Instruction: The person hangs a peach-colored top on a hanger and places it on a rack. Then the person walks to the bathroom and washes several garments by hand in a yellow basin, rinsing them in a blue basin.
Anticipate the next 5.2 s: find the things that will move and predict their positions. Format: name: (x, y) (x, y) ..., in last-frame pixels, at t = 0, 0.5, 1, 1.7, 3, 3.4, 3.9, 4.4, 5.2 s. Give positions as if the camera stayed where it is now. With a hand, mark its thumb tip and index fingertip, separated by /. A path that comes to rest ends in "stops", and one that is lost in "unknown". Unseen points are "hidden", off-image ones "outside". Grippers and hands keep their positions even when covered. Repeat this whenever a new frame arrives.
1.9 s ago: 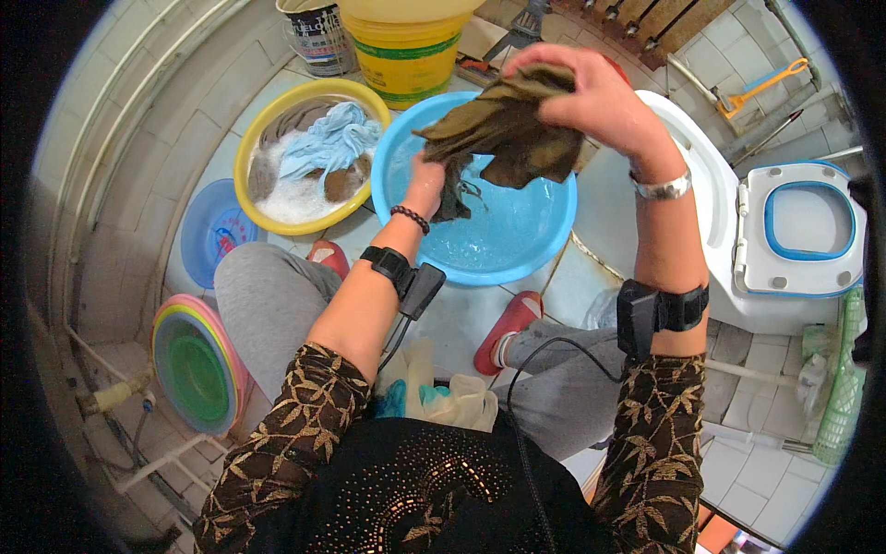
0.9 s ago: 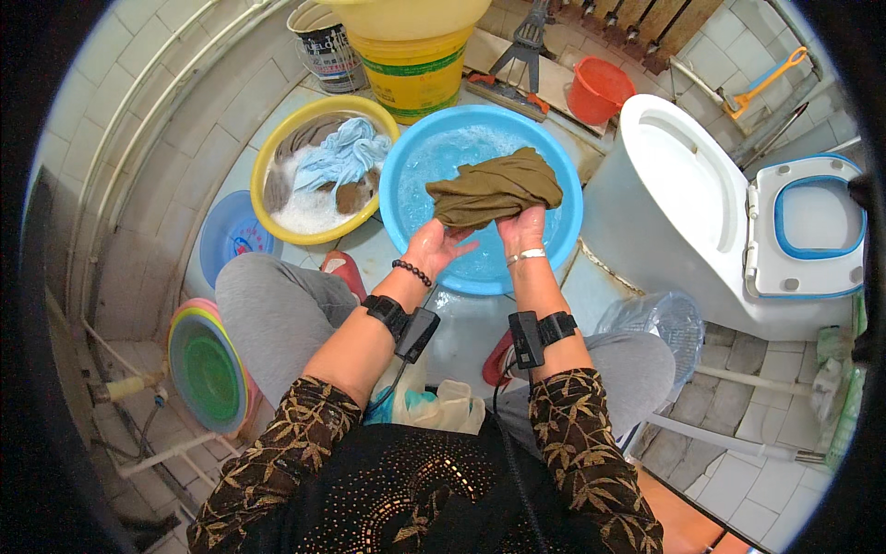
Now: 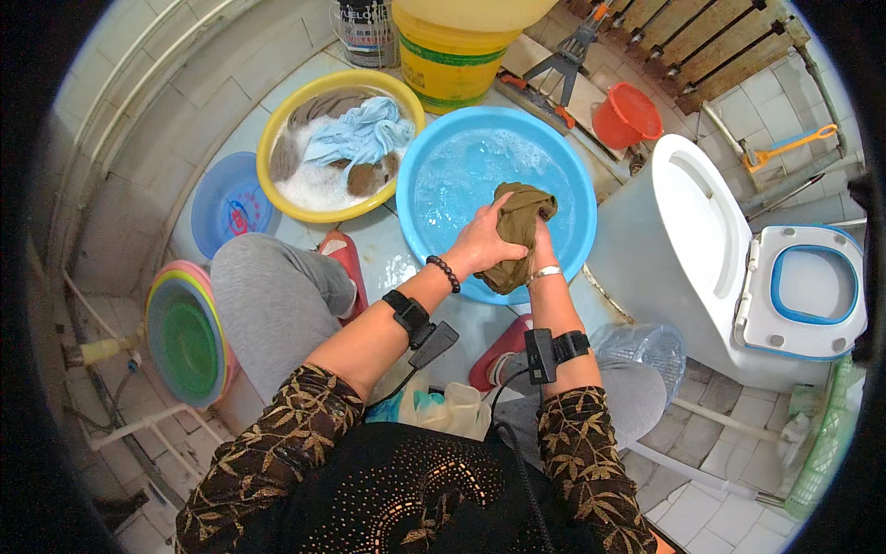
olive green garment: (518, 233) (521, 209) (518, 223) (539, 194) (533, 179) (590, 203) (536, 220) (537, 200) (531, 223)
left hand: (521, 252)/(507, 195) (493, 202)/(522, 204) (507, 216)/(499, 202) (518, 190)/(536, 189) (531, 192)/(522, 168) (568, 196)/(603, 202) (553, 233)/(528, 202) (544, 219)/(523, 183) (555, 244)/(549, 219)
right hand: (523, 203)/(506, 196) (577, 189)/(531, 173) (511, 185)/(518, 174) (574, 149)/(541, 138) (556, 154)/(545, 119) (610, 143)/(579, 127) (511, 196)/(514, 180) (519, 157)/(521, 153) (531, 185)/(537, 182)

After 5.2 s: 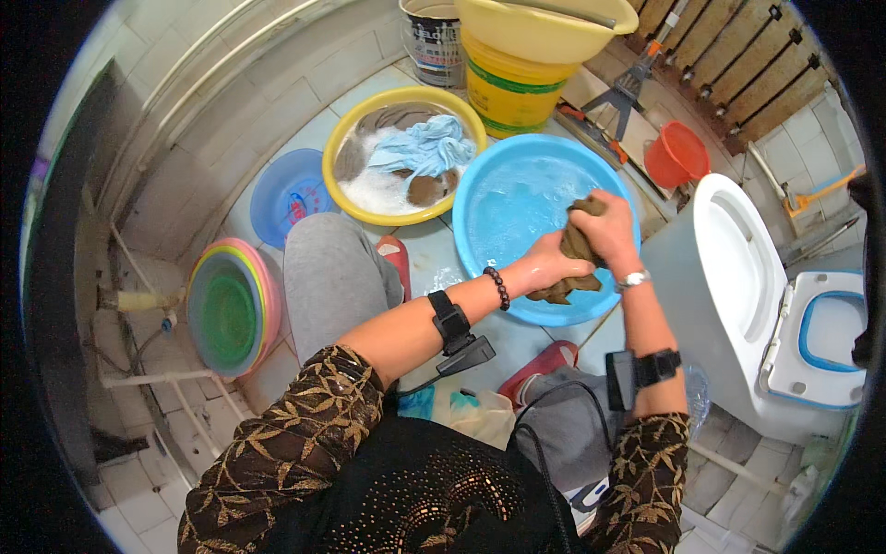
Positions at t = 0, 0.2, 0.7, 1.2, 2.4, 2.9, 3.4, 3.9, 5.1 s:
olive green garment: (576, 249) (557, 251) (541, 240) (544, 240) (279, 195) (293, 213) stops
light blue garment: (422, 147) (422, 147) (422, 147) (422, 147) (422, 147) (422, 147) (429, 156) (390, 159) (396, 172)
dark brown garment: (429, 188) (429, 188) (429, 188) (429, 188) (429, 188) (429, 188) (429, 188) (429, 188) (423, 144)
left hand: (595, 269)/(593, 245) (579, 266)/(570, 246) (558, 266)/(547, 256) (562, 271)/(549, 254) (269, 187)/(272, 190) (307, 167)/(294, 159) (445, 157)/(446, 133) (369, 151)/(370, 139) (382, 174)/(384, 162)
right hand: (579, 211)/(584, 209) (554, 220)/(559, 214) (543, 227)/(544, 223) (548, 232)/(548, 224) (564, 257)/(560, 259) (508, 224)/(506, 225) (472, 175)/(472, 165) (421, 191)/(438, 145) (455, 131)/(449, 121)

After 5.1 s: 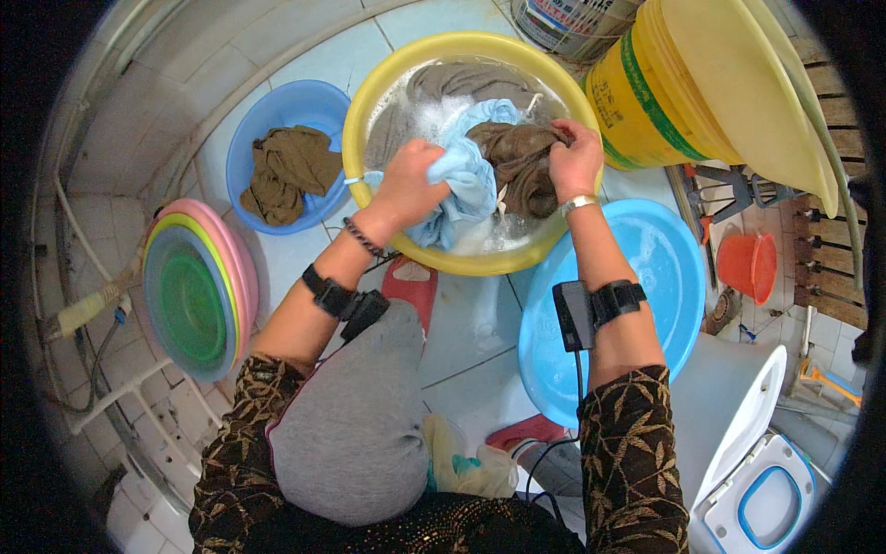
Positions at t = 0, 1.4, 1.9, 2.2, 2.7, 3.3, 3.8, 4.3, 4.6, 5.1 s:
light blue garment: (460, 173) (459, 163) (436, 141) (453, 128) (493, 178) (482, 165) (465, 166) (456, 171) (467, 172) (538, 135)
dark brown garment: (523, 163) (493, 206) stops
left hand: (441, 177)/(448, 158) (477, 138)/(459, 118) (432, 98)/(440, 85) (460, 100)/(473, 81) (458, 177)/(473, 139) (440, 146)/(452, 141) (426, 153)/(453, 151) (400, 165)/(421, 158) (453, 149)/(479, 122) (446, 186)/(451, 156)
right hand: (563, 143)/(559, 123) (456, 193)/(475, 164) (442, 203)/(469, 149) (429, 179)/(498, 114) (535, 181)/(525, 155) (551, 160)/(542, 151) (501, 175)/(518, 145) (501, 179)/(503, 152) (500, 134)/(492, 132) (748, 83)/(707, 45)

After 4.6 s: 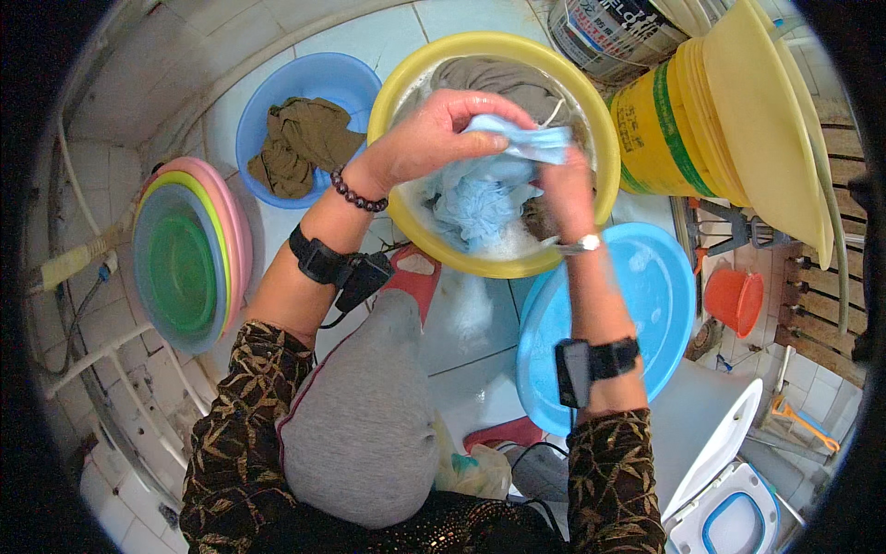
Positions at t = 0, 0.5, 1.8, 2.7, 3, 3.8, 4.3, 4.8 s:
light blue garment: (496, 173) (571, 150) (509, 161) (539, 189) (532, 195) (521, 169) (523, 165) (509, 169)
left hand: (498, 150)/(525, 129) (465, 183)/(473, 154) (520, 50)/(514, 78) (476, 228)/(489, 160) (486, 187)/(501, 160) (444, 188)/(470, 153) (441, 198)/(444, 190) (474, 137)/(485, 148)
right hand: (534, 142)/(523, 139) (777, 146)/(752, 106) (598, 169)/(600, 158) (604, 203)/(603, 186) (580, 241)/(590, 193) (486, 210)/(464, 172) (474, 211)/(472, 199) (485, 208)/(477, 179)

